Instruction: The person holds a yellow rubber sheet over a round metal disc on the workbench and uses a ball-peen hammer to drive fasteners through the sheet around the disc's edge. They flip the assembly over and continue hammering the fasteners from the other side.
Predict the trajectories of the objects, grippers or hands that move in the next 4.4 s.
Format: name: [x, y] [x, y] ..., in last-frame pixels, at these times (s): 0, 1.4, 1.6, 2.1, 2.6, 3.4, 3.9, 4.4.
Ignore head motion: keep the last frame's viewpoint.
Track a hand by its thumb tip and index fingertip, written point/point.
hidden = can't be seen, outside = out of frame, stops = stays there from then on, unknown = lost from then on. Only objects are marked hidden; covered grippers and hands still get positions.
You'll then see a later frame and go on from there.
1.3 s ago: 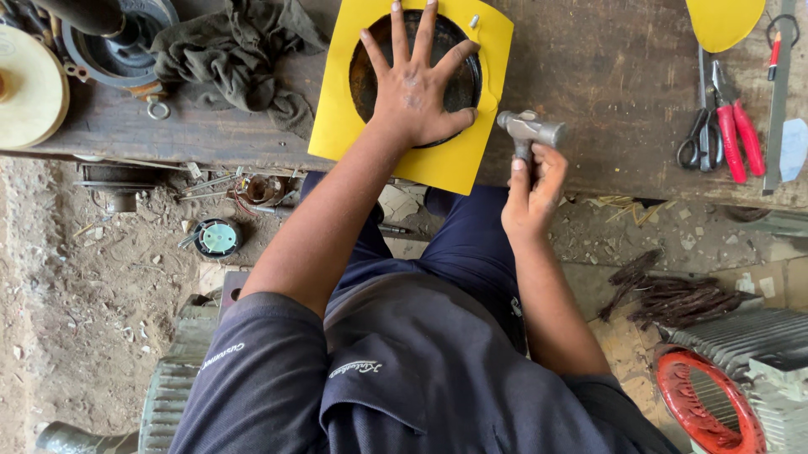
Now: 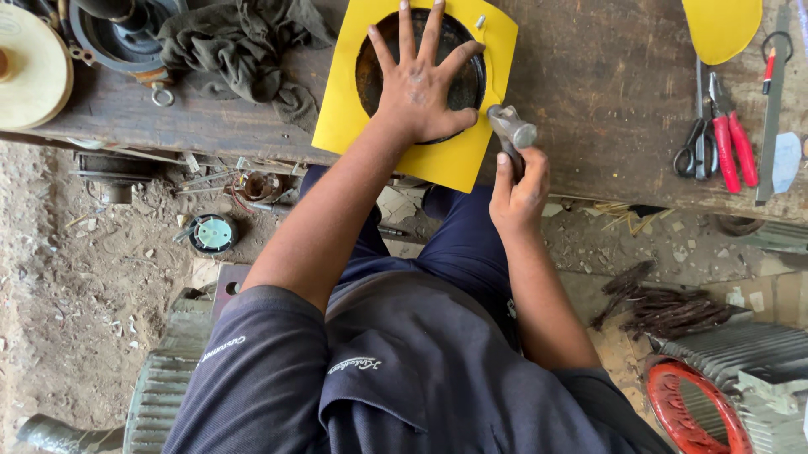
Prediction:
left hand: [467, 118]/[477, 43] [467, 114]/[472, 41] [465, 125]/[473, 41] [453, 144]/[466, 53] [435, 154]/[472, 83] [456, 153]/[480, 82] [472, 139]/[482, 65] [470, 142]/[483, 72]
right hand: [502, 159]/[517, 148] [459, 115]/[500, 89] [460, 117]/[498, 92] [458, 125]/[500, 95] [453, 134]/[494, 104] [497, 110]/[525, 92] [516, 131]/[529, 118] [513, 120]/[529, 110]

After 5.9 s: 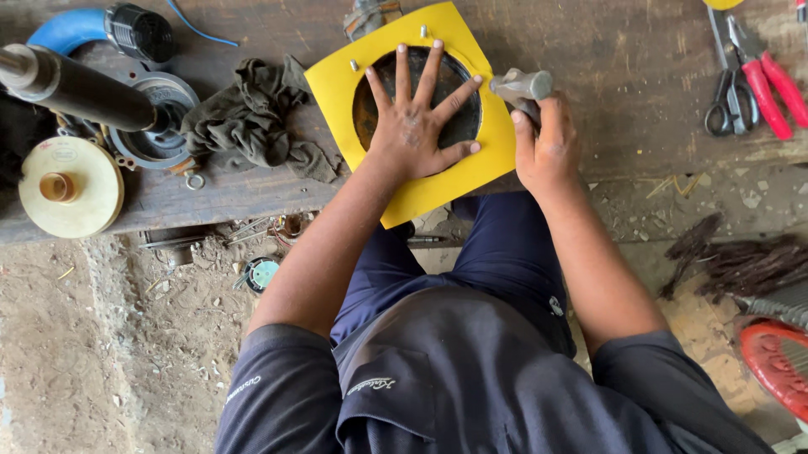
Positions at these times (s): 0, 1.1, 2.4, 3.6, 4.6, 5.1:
left hand: [481, 151]/[478, 78] [488, 148]/[485, 73] [490, 146]/[486, 71] [475, 128]/[481, 73] [472, 124]/[461, 77] [469, 129]/[462, 77]
right hand: [516, 114]/[525, 91] [533, 104]/[543, 91] [531, 105]/[540, 93] [530, 124]/[545, 109] [477, 198]/[488, 180] [500, 134]/[522, 95]

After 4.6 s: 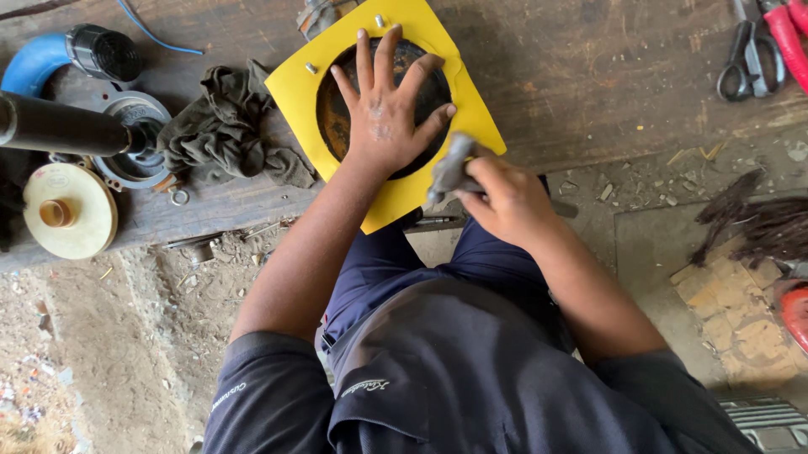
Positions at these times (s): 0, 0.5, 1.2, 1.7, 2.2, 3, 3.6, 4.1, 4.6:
left hand: [452, 111]/[435, 60] [451, 114]/[437, 60] [444, 142]/[450, 64] [443, 126]/[449, 81] [455, 132]/[450, 78] [456, 132]/[452, 75] [461, 113]/[449, 57] stops
right hand: [462, 190]/[471, 171] [485, 118]/[507, 71] [463, 123]/[472, 67] [465, 123]/[474, 82] [466, 121]/[477, 89] [525, 136]/[535, 120] [503, 104]/[513, 90] [507, 95]/[515, 84] [501, 110]/[510, 95]

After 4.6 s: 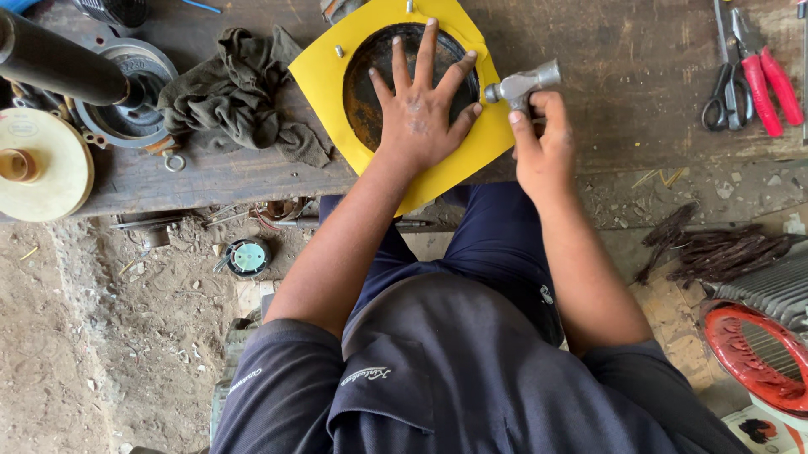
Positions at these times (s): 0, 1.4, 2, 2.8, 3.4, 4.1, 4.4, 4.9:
left hand: [476, 111]/[470, 55] [472, 122]/[472, 51] stops
right hand: [516, 114]/[526, 102] [517, 127]/[530, 116] [512, 135]/[525, 122] [508, 135]/[520, 124] [509, 132]/[525, 120] [521, 115]/[533, 104] [532, 105]/[546, 90] [513, 124]/[530, 97]

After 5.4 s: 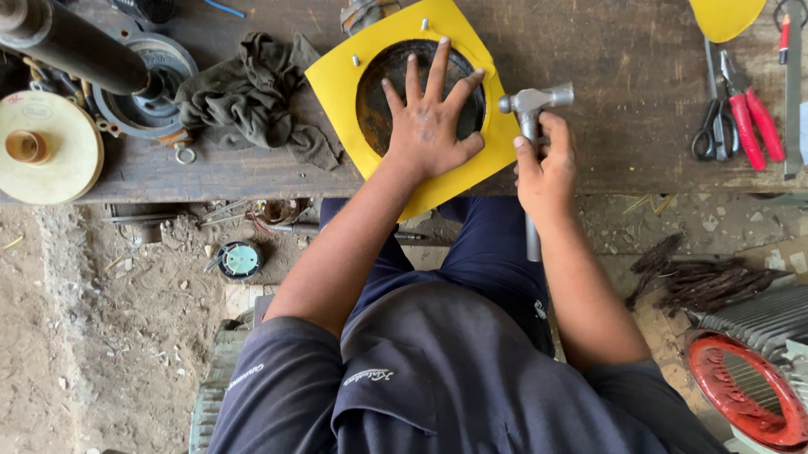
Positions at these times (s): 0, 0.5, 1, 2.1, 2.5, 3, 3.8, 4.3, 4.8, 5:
right hand: [515, 143]/[531, 118] [519, 135]/[536, 110] [519, 126]/[535, 101] [514, 115]/[532, 87] [513, 111]/[528, 83] [525, 164]/[535, 138] [524, 155]/[527, 131] [528, 156]/[531, 131] [535, 149]/[535, 125] [534, 150]/[535, 128]

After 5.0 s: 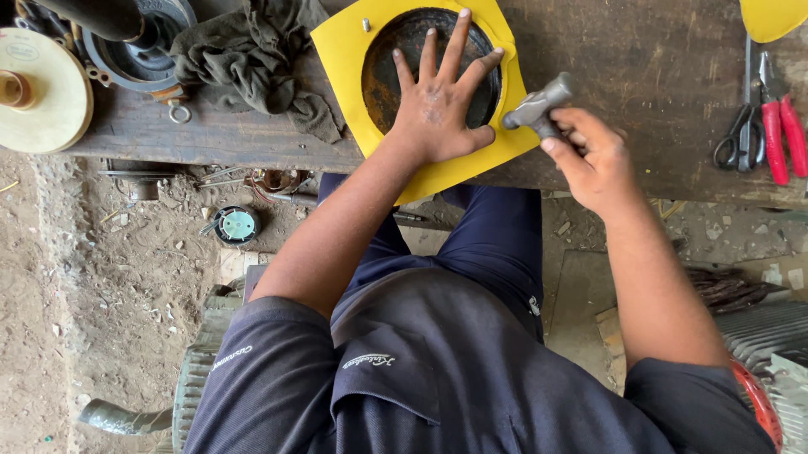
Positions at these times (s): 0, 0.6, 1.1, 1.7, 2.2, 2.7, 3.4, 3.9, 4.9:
left hand: [484, 137]/[499, 50] [484, 137]/[499, 52] [486, 135]/[498, 49] [486, 133]/[498, 48] [487, 131]/[497, 45] [489, 124]/[493, 37] [493, 113]/[484, 29] [497, 104]/[477, 22] [497, 85]/[470, 5]
right hand: [548, 141]/[552, 117] [546, 140]/[550, 115] [545, 141]/[549, 116] [548, 143]/[552, 119] [544, 149]/[551, 125] [539, 151]/[551, 131] [529, 147]/[545, 127] [531, 147]/[546, 128] [613, 82]/[630, 56]

